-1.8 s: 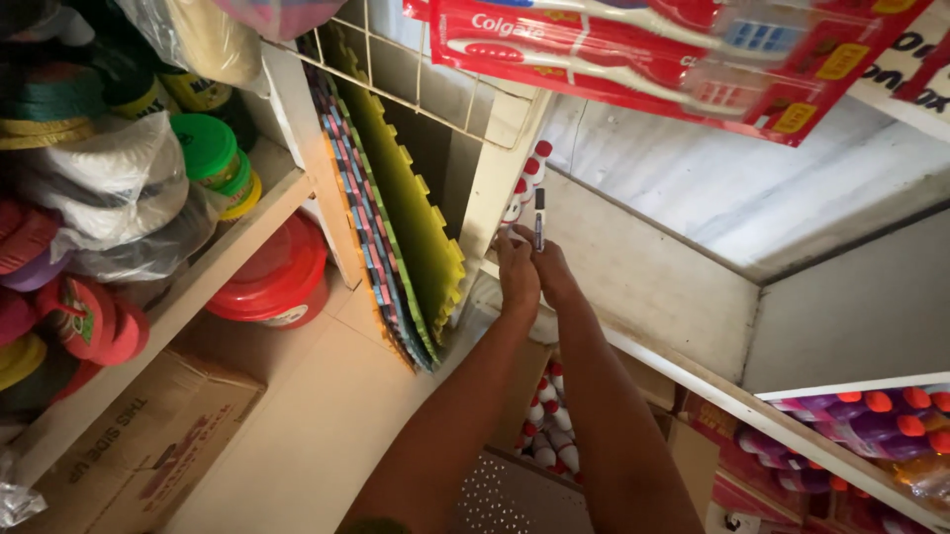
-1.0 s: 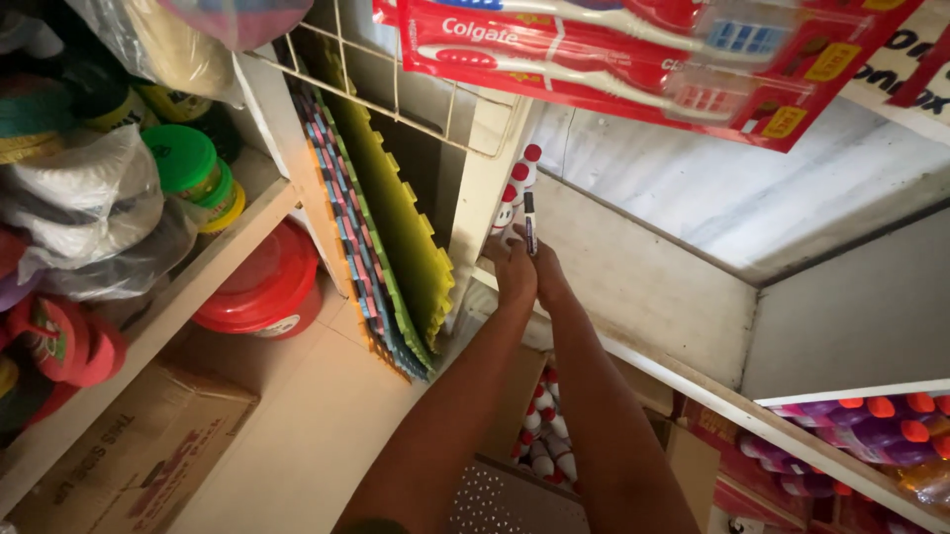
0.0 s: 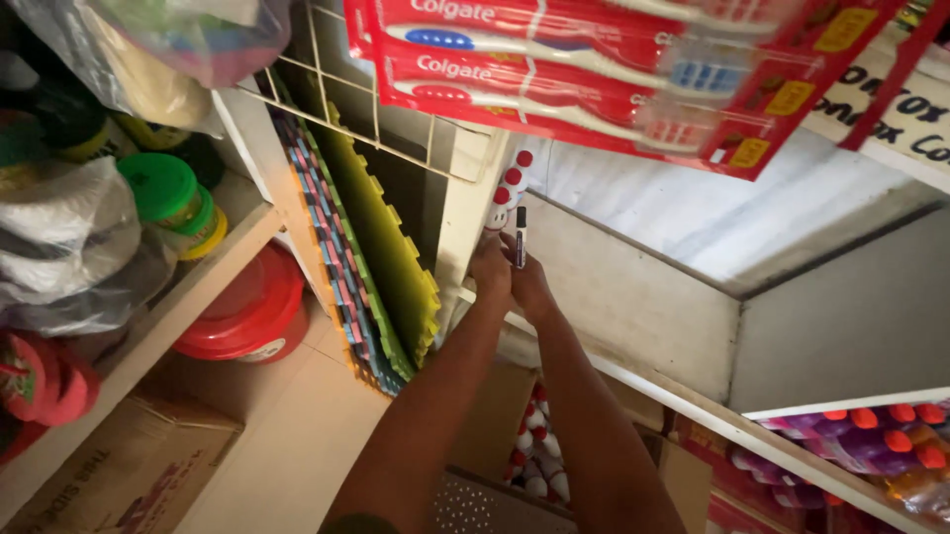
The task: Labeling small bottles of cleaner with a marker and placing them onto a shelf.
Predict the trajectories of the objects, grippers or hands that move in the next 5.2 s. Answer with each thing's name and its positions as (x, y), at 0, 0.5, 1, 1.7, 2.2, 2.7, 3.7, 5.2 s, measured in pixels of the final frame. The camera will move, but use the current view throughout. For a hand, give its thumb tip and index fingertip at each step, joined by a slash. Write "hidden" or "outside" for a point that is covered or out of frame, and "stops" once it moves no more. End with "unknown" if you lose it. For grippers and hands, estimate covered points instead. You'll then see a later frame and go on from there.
black-capped marker: (521, 237) (574, 303) (625, 426) (523, 422) (548, 411) (714, 503) outside outside
small white bleach bottle with red cap: hidden hidden hidden hidden hidden (634, 510) outside outside
left hand: (493, 237)/(501, 240) (496, 243)/(501, 244) (497, 383)/(495, 367) (487, 420)/(492, 404) (512, 416)/(516, 403) (553, 451)/(545, 424) outside outside
right hand: (500, 260)/(501, 233) (551, 308)/(552, 286) (623, 432)/(629, 407) (561, 403)/(563, 393) (559, 408)/(562, 394) (674, 501)/(684, 479) outside outside

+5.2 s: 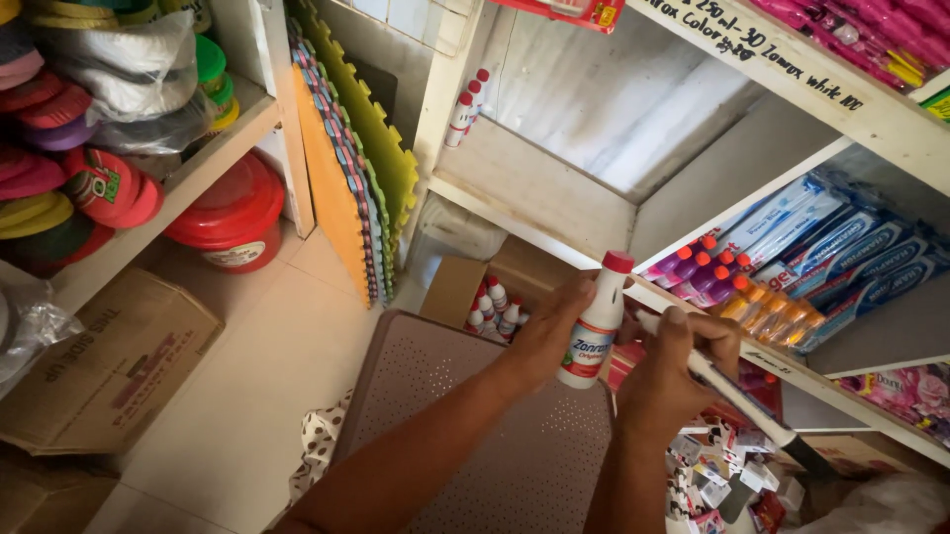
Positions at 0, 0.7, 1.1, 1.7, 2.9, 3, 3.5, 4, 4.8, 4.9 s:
black-capped marker: (735, 396) (726, 392) (717, 398) (726, 360) (511, 194) (498, 185) (469, 162) (486, 150) (472, 151) (470, 151)
small white bleach bottle with red cap: (594, 325) (599, 328) (596, 327) (580, 320) (492, 168) (481, 160) (462, 138) (456, 136) (447, 132) (446, 132)
left hand: (587, 286)/(612, 284) (585, 285)/(619, 305) (583, 283)/(615, 308) (569, 276)/(600, 298) (500, 199)/(487, 172) (495, 184)/(478, 163) (467, 168)/(450, 144) (461, 173)/(447, 157) stops
right hand: (669, 312)/(677, 328) (672, 308)/(676, 327) (662, 312)/(669, 331) (692, 305)/(688, 317) (492, 206)/(498, 202) (481, 195)/(488, 187) (465, 169)/(468, 155) (465, 170)/(460, 158) (457, 168)/(451, 155) (457, 168)/(450, 155)

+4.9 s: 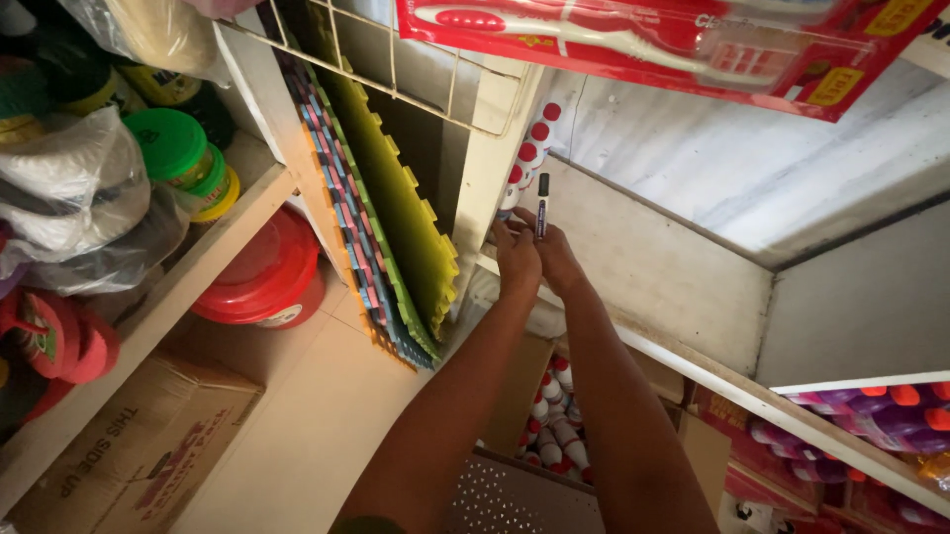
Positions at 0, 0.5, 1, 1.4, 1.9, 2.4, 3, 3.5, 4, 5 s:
black-capped marker: (542, 206) (620, 246) (605, 399) (550, 371) (544, 366) (642, 397) outside outside outside outside
small white bleach bottle with red cap: hidden hidden hidden hidden hidden (605, 434) (601, 523) outside outside outside
left hand: (528, 233)/(508, 212) (530, 243)/(498, 223) (500, 367)/(503, 349) (505, 377)/(510, 357) (510, 384)/(518, 372) (566, 437)/(552, 405) (597, 513)/(622, 507) outside outside outside
right hand: (522, 231)/(513, 210) (593, 261)/(587, 238) (602, 434)/(589, 418) (574, 398)/(568, 384) (568, 346)/(567, 331) (639, 433)/(646, 418) outside outside outside outside

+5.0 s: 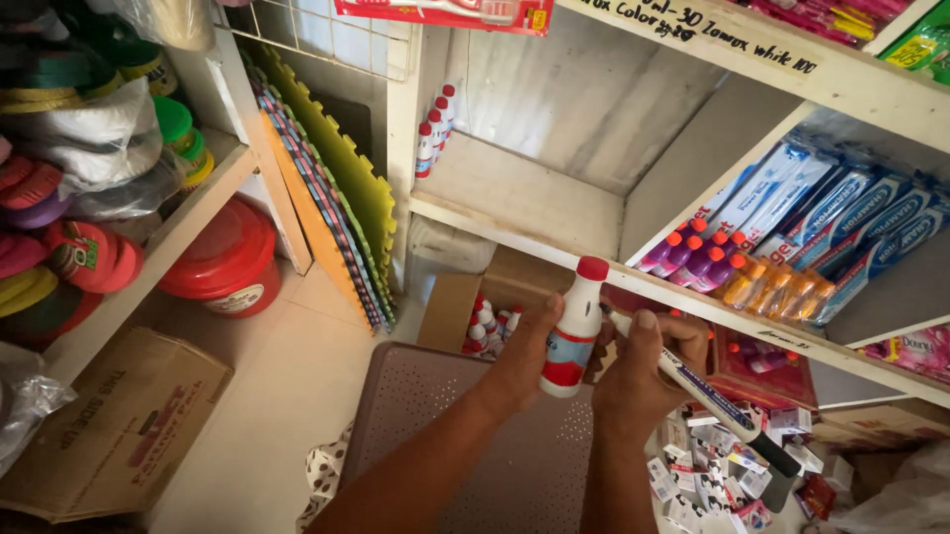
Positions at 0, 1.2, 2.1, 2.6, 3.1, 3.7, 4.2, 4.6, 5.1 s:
black-capped marker: (704, 393) (718, 370) (501, 207) (442, 178) (433, 186) (435, 185) (428, 181) (425, 184) (441, 183)
small white bleach bottle with red cap: (573, 329) (570, 328) (470, 180) (430, 154) (423, 156) (420, 154) stops
left hand: (554, 294)/(599, 327) (544, 295)/(597, 315) (475, 190)/(478, 174) (435, 200)/(426, 188) (436, 209)/(417, 192) (438, 209)/(424, 192) (438, 213)/(421, 195) (432, 207)/(415, 192) (431, 208)/(414, 191)
right hand: (649, 319)/(653, 332) (678, 312)/(676, 323) (477, 226)/(478, 226) (437, 192)/(442, 176) (428, 196)/(435, 179) (430, 190)/(436, 176) (426, 190)/(428, 169) (421, 189)/(427, 173) (433, 189)/(437, 173)

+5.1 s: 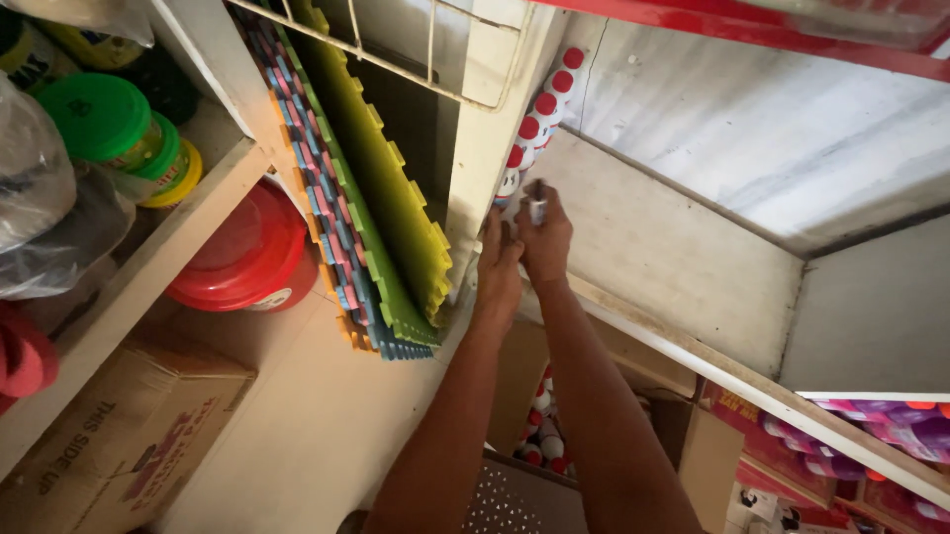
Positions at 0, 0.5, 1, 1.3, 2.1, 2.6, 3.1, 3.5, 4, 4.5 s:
black-capped marker: (537, 203) (525, 205) (678, 388) (705, 492) (576, 432) (588, 398) (848, 500) outside outside outside
small white bleach bottle with red cap: hidden hidden hidden hidden hidden (614, 410) (754, 520) outside outside outside
left hand: (517, 245)/(495, 209) (511, 248)/(497, 210) (560, 304)/(569, 289) (523, 386)/(527, 379) (526, 405)/(528, 398) (566, 413)/(566, 404) outside outside outside/(594, 514) outside
right hand: (523, 210)/(534, 186) (513, 205)/(519, 191) (644, 346)/(643, 336) (679, 445)/(678, 438) (598, 410)/(598, 413) (599, 434)/(607, 433) outside outside outside outside

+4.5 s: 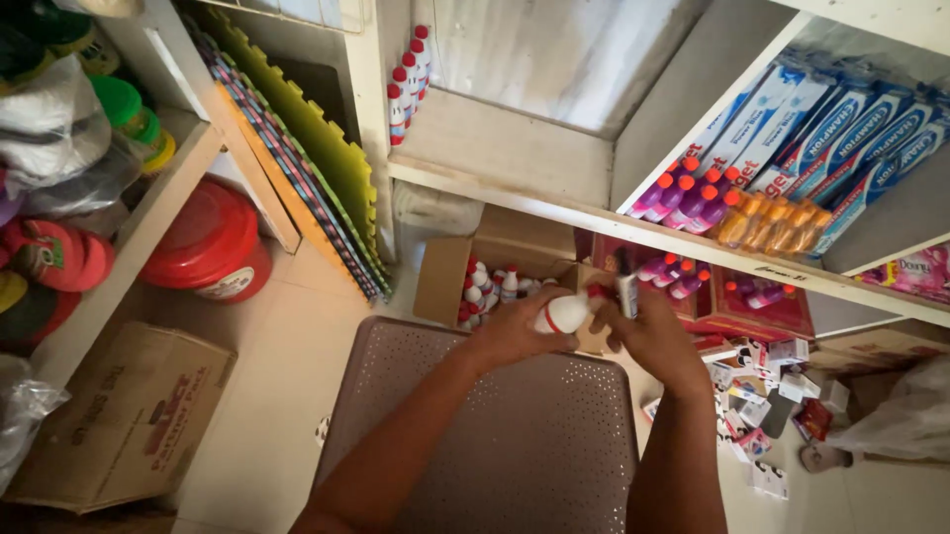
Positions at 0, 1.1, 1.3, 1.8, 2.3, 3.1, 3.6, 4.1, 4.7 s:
black-capped marker: (626, 283) (727, 403) (722, 404) (718, 401) (715, 399) (724, 401) (724, 401) (736, 404) (728, 406)
left hand: (572, 350)/(572, 297) (567, 312)/(592, 288) (567, 307)/(595, 280) (557, 299)/(587, 268) (552, 296)/(591, 272) (563, 296)/(596, 270) (567, 295)/(595, 266) (560, 285)/(596, 265) (559, 281)/(595, 261)
right hand: (599, 304)/(595, 293) (664, 316)/(661, 325) (661, 315)/(658, 328) (653, 312)/(657, 319) (645, 308)/(647, 317) (649, 304)/(652, 314) (649, 302)/(654, 313) (664, 311)/(665, 321) (652, 305)/(655, 314)

